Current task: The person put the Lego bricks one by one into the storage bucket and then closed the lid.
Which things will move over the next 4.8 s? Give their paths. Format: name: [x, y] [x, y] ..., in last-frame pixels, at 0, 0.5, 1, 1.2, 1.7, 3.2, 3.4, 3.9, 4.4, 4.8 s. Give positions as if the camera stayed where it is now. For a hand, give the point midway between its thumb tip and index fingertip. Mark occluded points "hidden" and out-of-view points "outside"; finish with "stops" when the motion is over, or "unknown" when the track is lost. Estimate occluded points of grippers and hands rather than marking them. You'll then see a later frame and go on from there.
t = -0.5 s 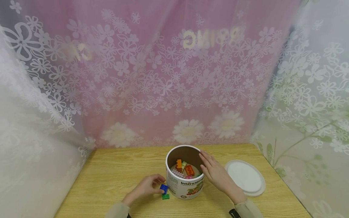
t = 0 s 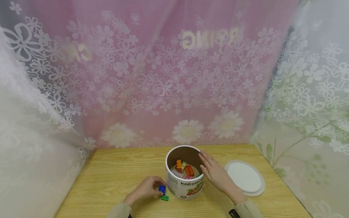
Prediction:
blue Lego brick: [162, 190] [157, 178] [156, 163] [157, 160] [164, 155] [187, 157] [188, 157] [191, 159] [194, 176] [194, 176]
left hand: [169, 190] [165, 177] [163, 163] [164, 160] [171, 155] [194, 157] [195, 157] [197, 159] [197, 155] [192, 152]

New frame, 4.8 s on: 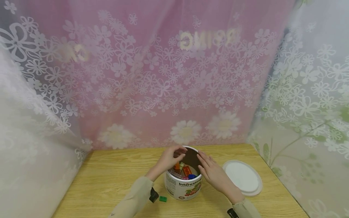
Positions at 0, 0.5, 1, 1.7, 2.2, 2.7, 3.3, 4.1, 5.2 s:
green Lego brick: [163, 199] [163, 199] [163, 199] [163, 199] [164, 199] [158, 180] [158, 161] [176, 158] [184, 161]
left hand: [190, 153] [174, 150] [163, 162] [170, 196] [171, 200] [164, 180] [164, 161] [182, 158] [190, 161]

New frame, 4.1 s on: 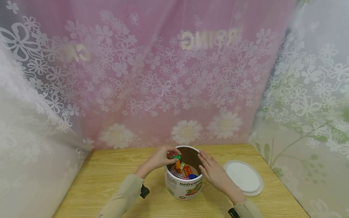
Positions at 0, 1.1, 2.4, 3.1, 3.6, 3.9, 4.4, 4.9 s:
green Lego brick: [177, 157] [185, 161] [182, 175] stops
left hand: [183, 158] [191, 161] [198, 154] [225, 162] [234, 175] [228, 180] [224, 183] [225, 183]
right hand: [202, 160] [202, 160] [211, 158] [240, 163] [263, 169] [264, 172] [260, 174] [260, 178]

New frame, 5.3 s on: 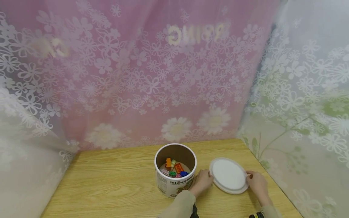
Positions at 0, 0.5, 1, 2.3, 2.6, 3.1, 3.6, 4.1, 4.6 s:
round white bucket lid: [229, 176] [234, 168] [237, 160] [201, 147] [194, 148] [181, 151] [178, 151] [179, 148] [179, 144]
left hand: [213, 177] [217, 164] [221, 157] [185, 143] [176, 143] [163, 146] [160, 146] [160, 144] [159, 142]
right hand: [251, 173] [256, 166] [261, 159] [224, 145] [218, 146] [206, 149] [203, 150] [206, 149] [205, 146]

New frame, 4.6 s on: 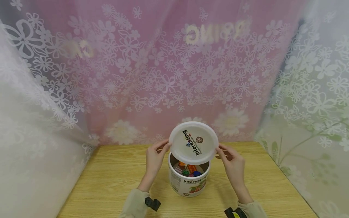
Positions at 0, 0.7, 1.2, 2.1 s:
round white bucket lid: [194, 143] [190, 152] [189, 158] [190, 159]
left hand: [174, 141] [174, 145] [174, 151] [174, 153]
right hand: [220, 147] [213, 148] [211, 154] [211, 155]

